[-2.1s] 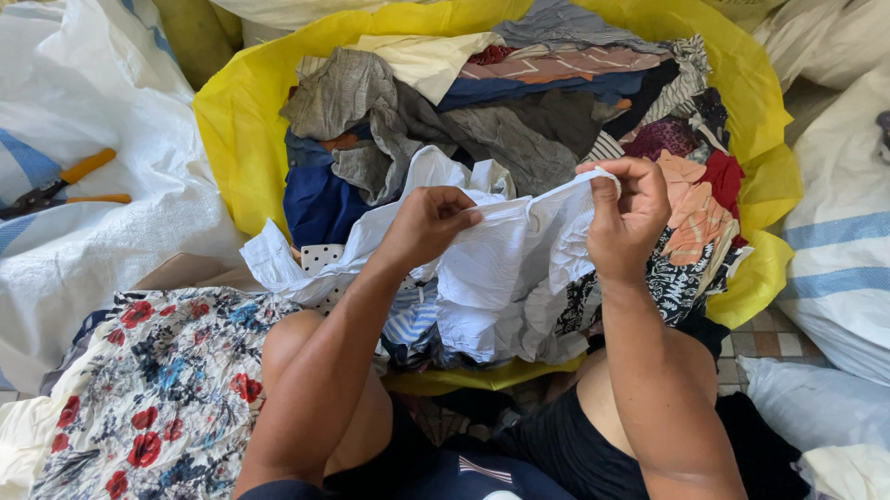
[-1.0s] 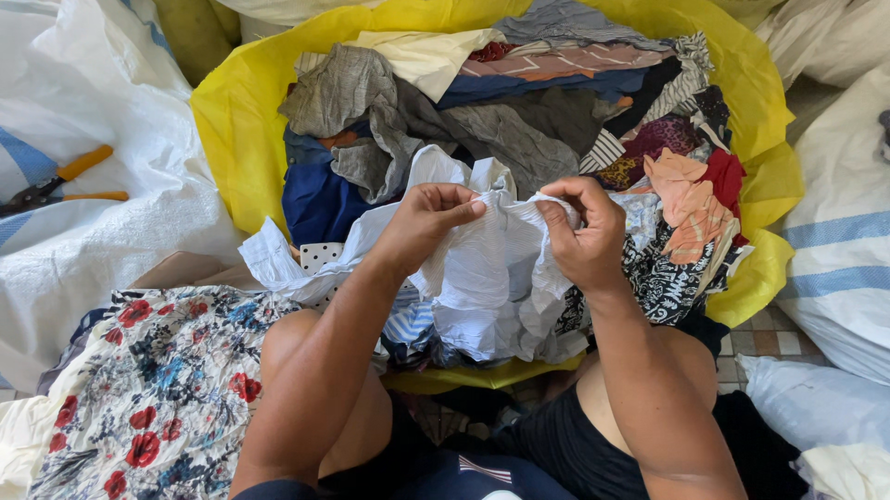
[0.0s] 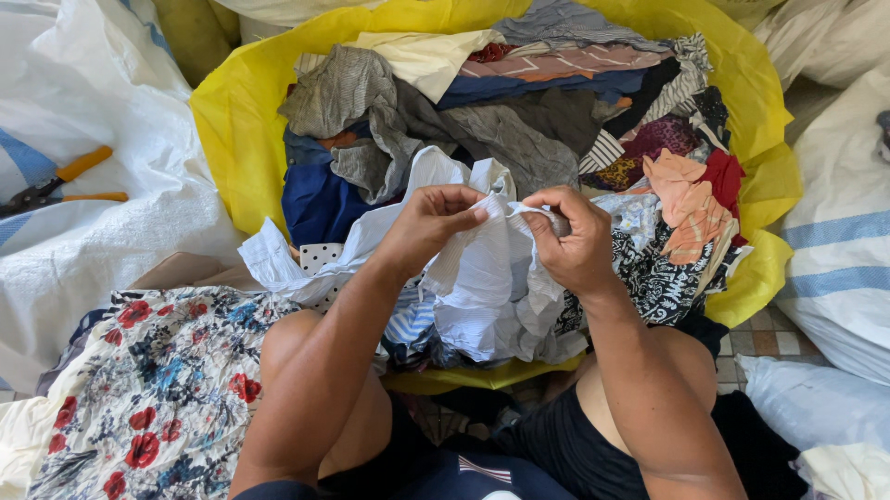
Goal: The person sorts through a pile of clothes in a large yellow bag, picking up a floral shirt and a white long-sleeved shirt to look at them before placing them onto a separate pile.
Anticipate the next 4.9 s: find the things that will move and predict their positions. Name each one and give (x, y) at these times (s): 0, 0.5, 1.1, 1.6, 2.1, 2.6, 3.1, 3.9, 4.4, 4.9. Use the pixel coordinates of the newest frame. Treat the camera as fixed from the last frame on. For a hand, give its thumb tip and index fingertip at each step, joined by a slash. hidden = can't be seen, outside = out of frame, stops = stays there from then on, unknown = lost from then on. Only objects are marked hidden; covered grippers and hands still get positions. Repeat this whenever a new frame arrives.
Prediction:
left hand: (495, 226)/(496, 216) (491, 219)/(491, 215) (489, 212)/(487, 213) (490, 214)/(488, 216) (495, 229)/(489, 224) (494, 225)/(489, 222) (491, 217)/(490, 223) (501, 228)/(496, 223) (504, 242)/(509, 234) (503, 231)/(508, 232)
right hand: (525, 214)/(528, 211) (520, 217)/(524, 214) (518, 217)/(520, 212) (517, 217)/(517, 214) (568, 190)/(569, 186) (622, 167)/(633, 167) (540, 211)/(537, 211) (504, 226)/(497, 230) (509, 244)/(509, 239) (511, 228)/(510, 226)

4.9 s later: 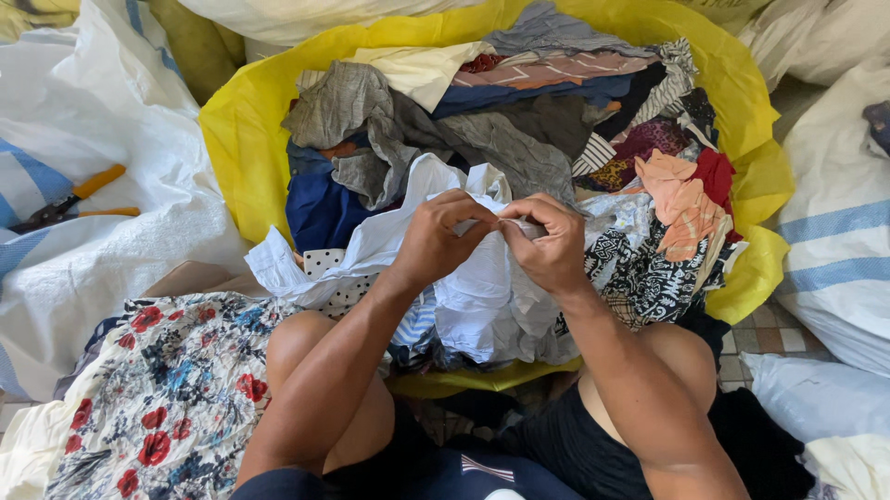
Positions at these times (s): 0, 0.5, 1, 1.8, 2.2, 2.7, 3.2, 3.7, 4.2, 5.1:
white long-sleeved collared shirt: (477, 282) (485, 301) (478, 290) (508, 306) (498, 321) (503, 295) (498, 308) (502, 307) (499, 303) (489, 201)
left hand: (493, 229)/(498, 229) (480, 284)/(482, 278) (487, 256)/(452, 207) (520, 268)/(529, 222) (528, 275)/(536, 251) (489, 212)/(489, 209) (491, 229)/(483, 196) (484, 219)/(471, 216) (459, 202)/(471, 179) (360, 95)/(379, 90)
right hand: (500, 225)/(500, 223) (499, 255)/(506, 230) (510, 240)/(532, 218) (616, 267)/(609, 262) (532, 241)/(507, 234) (546, 260)/(537, 246) (517, 255)/(526, 247) (521, 249)/(546, 240) (568, 208)/(552, 216) (657, 87)/(668, 94)

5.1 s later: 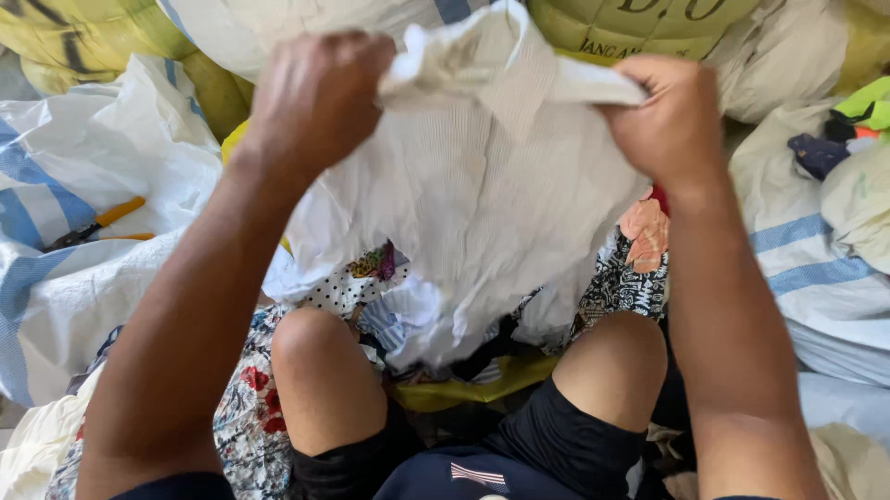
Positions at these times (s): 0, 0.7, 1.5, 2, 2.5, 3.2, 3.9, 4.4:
white long-sleeved collared shirt: (466, 194) (473, 93) (572, 42) (488, 221) (486, 221) (480, 239) (466, 282) outside
left hand: (366, 113)/(381, 109) (305, 102)/(326, 88) (307, 74)/(336, 38) (396, 313)/(393, 302) (394, 322)/(392, 314) (425, 342)/(441, 343) (397, 219)/(413, 212) unknown
right hand: (585, 106)/(594, 111) outside (828, 46)/(830, 35) (595, 296)/(584, 294) (582, 319)/(582, 314) (519, 332)/(497, 332) (512, 226)/(486, 214) (186, 240)/(178, 236)

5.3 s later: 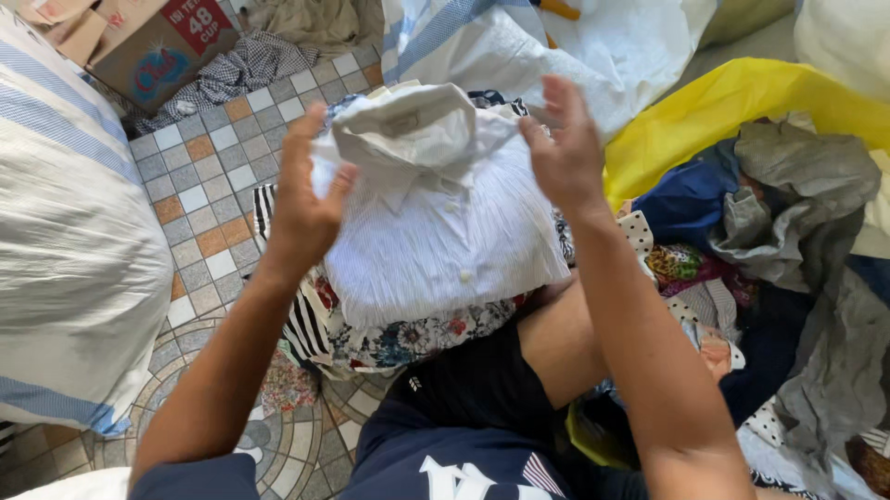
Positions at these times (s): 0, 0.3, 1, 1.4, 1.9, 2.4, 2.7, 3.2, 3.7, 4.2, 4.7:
white long-sleeved collared shirt: (438, 222) (427, 203) (457, 208) (719, 273) stops
two-tone grey T-shirt: (807, 222) (807, 222) (807, 222) (807, 222) (807, 222) (818, 251) (834, 256) outside outside (852, 419) (852, 497)
left hand: (353, 168)/(316, 108) (446, 242)/(415, 185) (445, 276)/(415, 211) (500, 210)/(477, 154) (882, 370)/outside (750, 360)/(756, 336) (777, 313)/(788, 290) outside outside (790, 362)/outside (832, 397)/(873, 403)
right hand: (519, 123)/(537, 88) (420, 188)/(438, 163) (437, 181)/(446, 160) (508, 178)/(523, 135) (857, 378)/(875, 362) (758, 413)/(797, 387) (788, 426)/(789, 425) outside (867, 349)/outside (774, 427)/(778, 402) outside

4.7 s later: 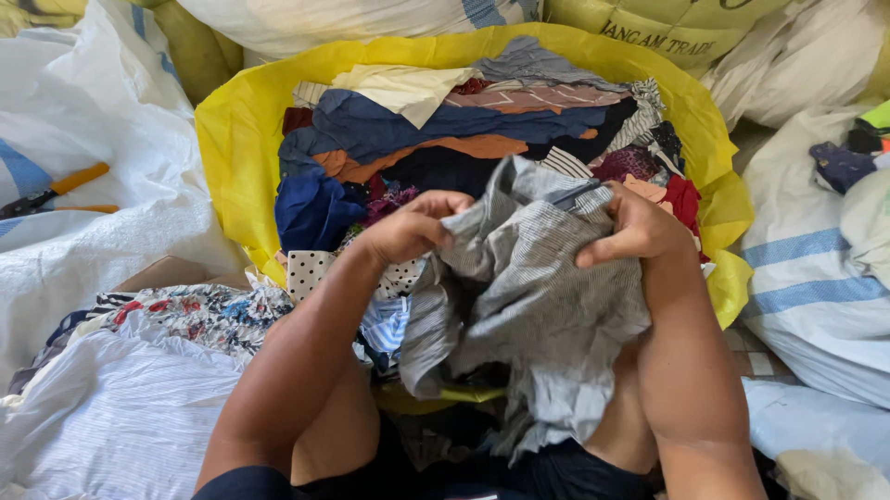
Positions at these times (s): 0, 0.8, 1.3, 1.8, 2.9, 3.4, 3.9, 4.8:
two-tone grey T-shirt: (535, 285) (525, 202) (514, 158) (457, 202) (467, 212) (474, 244) (509, 184) (504, 230)
left hand: (458, 255)/(474, 233) (318, 152)/(322, 129) outside (423, 225)/(378, 204) (393, 293)/(381, 290) (370, 355)/(357, 338) (460, 208)/(448, 198) (392, 269)/(388, 276)
right hand: (575, 279)/(556, 235) (742, 148)/(756, 129) (762, 31)/(812, 27) (500, 228)/(535, 212) (538, 309)/(544, 310) (609, 323)/(609, 329) (622, 240)/(605, 237) (630, 298)/(626, 300)

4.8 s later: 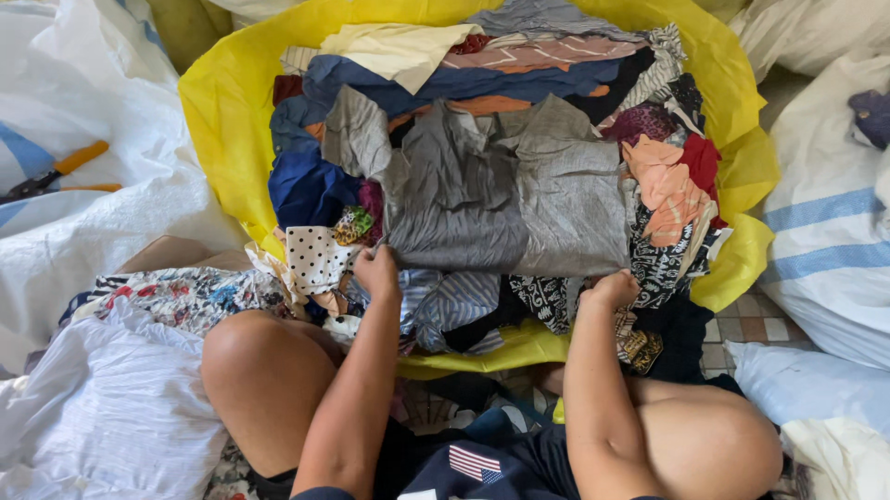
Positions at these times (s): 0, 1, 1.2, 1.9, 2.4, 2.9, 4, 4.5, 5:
two-tone grey T-shirt: (501, 194) (520, 207) (475, 189) (114, 450) (114, 461) (169, 440) (149, 446) (160, 440) (164, 448)
left hand: (387, 239)/(384, 246) (407, 199)/(412, 199) (321, 170)/(325, 169) outside (185, 464)/(89, 476) (245, 474)/outside (220, 490)/outside (109, 361)/(90, 374) outside
right hand: (635, 262)/(631, 264) (641, 197)/(630, 194) (594, 151)/(581, 149) (263, 292)/(253, 275) (86, 454)/(72, 415) (137, 355)/(172, 298) (110, 425)/(134, 397) (122, 421)/(143, 404) (122, 439)/(110, 391)

